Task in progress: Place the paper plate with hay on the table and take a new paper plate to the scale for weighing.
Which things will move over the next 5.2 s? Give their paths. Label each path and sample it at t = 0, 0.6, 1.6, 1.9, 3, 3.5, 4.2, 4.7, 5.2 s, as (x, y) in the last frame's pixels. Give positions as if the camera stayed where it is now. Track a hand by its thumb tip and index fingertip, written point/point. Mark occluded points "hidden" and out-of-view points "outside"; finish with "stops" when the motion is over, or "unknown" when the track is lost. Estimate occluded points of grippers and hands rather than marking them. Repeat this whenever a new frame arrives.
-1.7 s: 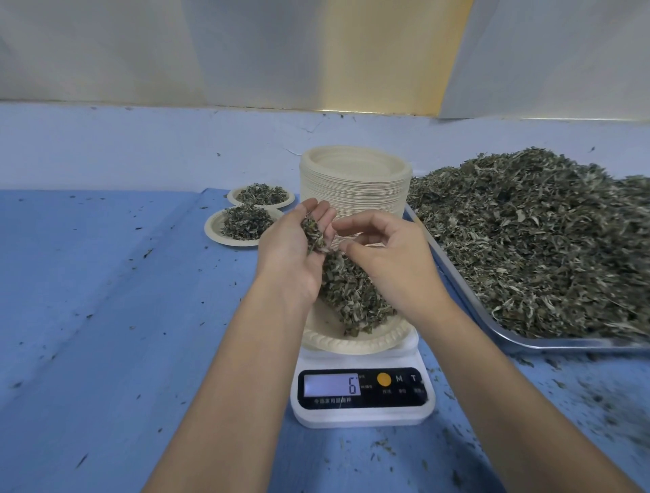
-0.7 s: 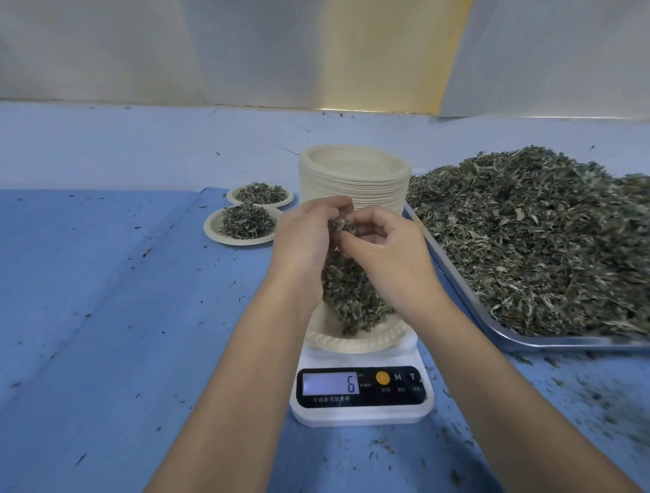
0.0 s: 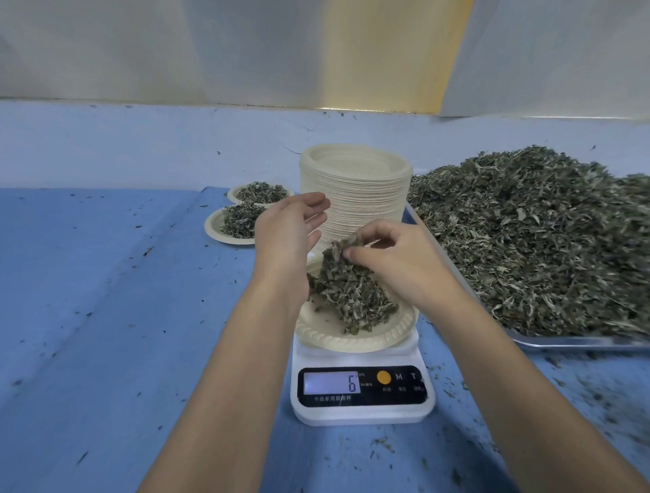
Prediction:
paper plate: (355, 304) (355, 304) (355, 304) (355, 304) (351, 302) (278, 274) (195, 276) stops
left hand: (305, 213)/(324, 194) (306, 213)/(324, 194) (382, 210)/(405, 198) (356, 186)/(381, 176) (288, 255)/(307, 251) (231, 254)/(239, 229) (157, 272)/(163, 250) (147, 259)/(158, 242) (178, 234)/(191, 215)
right hand: (340, 247)/(348, 248) (364, 223)/(358, 216) (407, 224)/(396, 210) (409, 233)/(397, 223) (398, 256)/(383, 240) (332, 232)/(317, 220) (216, 294)/(213, 282) (213, 307)/(216, 299) (230, 284)/(224, 275)

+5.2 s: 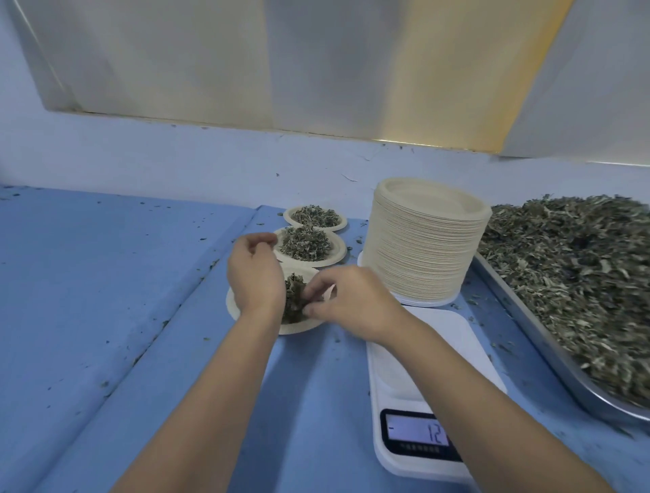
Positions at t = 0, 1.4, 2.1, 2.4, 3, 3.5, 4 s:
paper plate: (288, 300) (260, 294) stops
paper plate: hidden (443, 187) (431, 213) (450, 266) (433, 333) (430, 340) (428, 342)
left hand: (259, 254)/(275, 237) (344, 243)/(366, 230) (363, 220)/(364, 228) (383, 248)/(383, 232) (372, 258)/(358, 308) (373, 263)/(353, 313) (369, 270)/(349, 313)
right hand: (306, 308)/(300, 299) (439, 200)/(425, 203) (411, 269)/(406, 252) (517, 257)/(514, 226) (510, 295)/(493, 293) (504, 307)/(489, 318) (505, 303)/(484, 303)

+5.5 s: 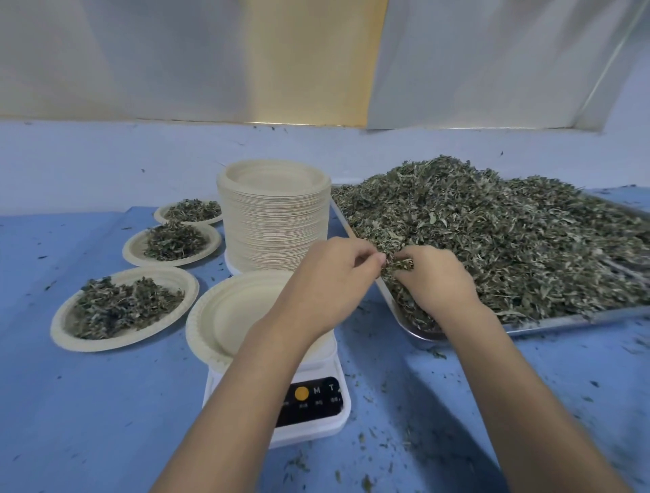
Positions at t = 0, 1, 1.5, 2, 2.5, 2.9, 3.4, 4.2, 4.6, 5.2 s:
handful of hay: hidden hidden (427, 268) (406, 225) (301, 227) (265, 269) (266, 308) stops
small tuft of hay: hidden hidden hidden hidden hidden hidden hidden (286, 251) (278, 254) (274, 263)
left hand: (381, 251)/(387, 265) (379, 247)/(379, 270) (387, 253)/(390, 258) (364, 234)/(389, 243) (243, 244)/(265, 247) (194, 244)/(218, 232) (171, 244)/(196, 228) (221, 225)/(251, 220) (256, 226)/(267, 224) unknown
right hand: (400, 267)/(395, 249) (417, 290)/(400, 272) (450, 236)/(449, 228) (416, 203)/(410, 199) (301, 211)/(291, 196) (256, 249)/(250, 234) (239, 295)/(236, 269) (289, 219)/(267, 208) (278, 221)/(257, 210) (253, 234)/(231, 219)

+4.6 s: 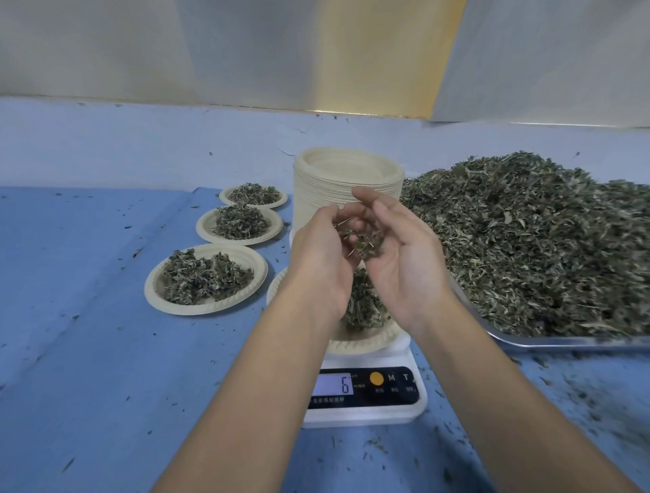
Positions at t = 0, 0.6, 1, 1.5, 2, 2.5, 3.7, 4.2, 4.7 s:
handful of hay: (362, 303) (362, 303) (362, 303) (362, 303) (362, 303) (362, 303) (362, 303) (362, 303) (341, 295)
small tuft of hay: (364, 241) (362, 248) (358, 261) (390, 251) (487, 246) hidden hidden hidden hidden
right hand: (367, 208)/(351, 195) (343, 218)/(324, 203) (349, 206)/(338, 183) (392, 205)/(378, 180) (492, 225)/(473, 222) (516, 261)/(500, 223) (429, 216)/(412, 194) (397, 248)/(381, 231) (388, 257)/(373, 242)

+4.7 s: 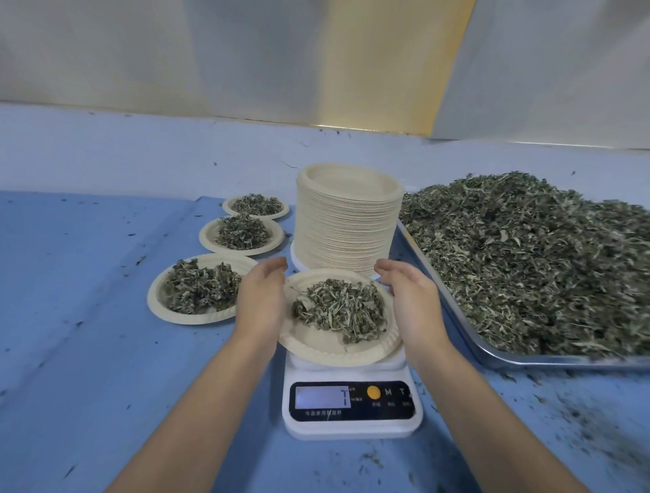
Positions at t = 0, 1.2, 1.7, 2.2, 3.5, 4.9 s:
paper plate: (338, 316) (162, 376) (158, 399) (175, 399) (148, 396) (148, 396)
paper plate: hidden hidden hidden hidden (337, 176) (345, 233)
handful of hay: (341, 309) (174, 359) (172, 382) (186, 381) (151, 384) (151, 384)
left hand: (279, 273)/(286, 255) (118, 199)/(134, 184) (128, 218)/(146, 204) (132, 226)/(152, 213) (272, 219)/(284, 206) (295, 220)/(301, 201)
right hand: (387, 272)/(373, 256) (222, 334)/(217, 326) (198, 336)/(223, 348) (216, 341)/(233, 350) (342, 187)/(340, 193) (405, 212)/(408, 172)

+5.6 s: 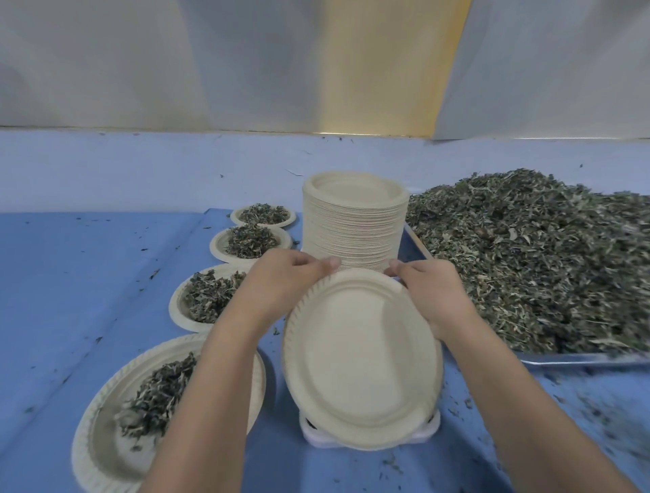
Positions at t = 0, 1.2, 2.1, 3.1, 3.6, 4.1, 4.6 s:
paper plate: (362, 358) (355, 320) (362, 320) stops
left hand: (341, 255)/(334, 281) (290, 279)/(296, 290) (412, 215)/(438, 222) (463, 241)/(488, 252) (464, 246)/(489, 255) (455, 242)/(480, 250) (446, 241)/(473, 248)
right hand: (390, 259)/(381, 275) (398, 291)/(393, 286) (477, 278)/(467, 268) (483, 323)/(472, 277) (492, 310)/(518, 351) (478, 301)/(467, 310) (449, 276)/(436, 264)

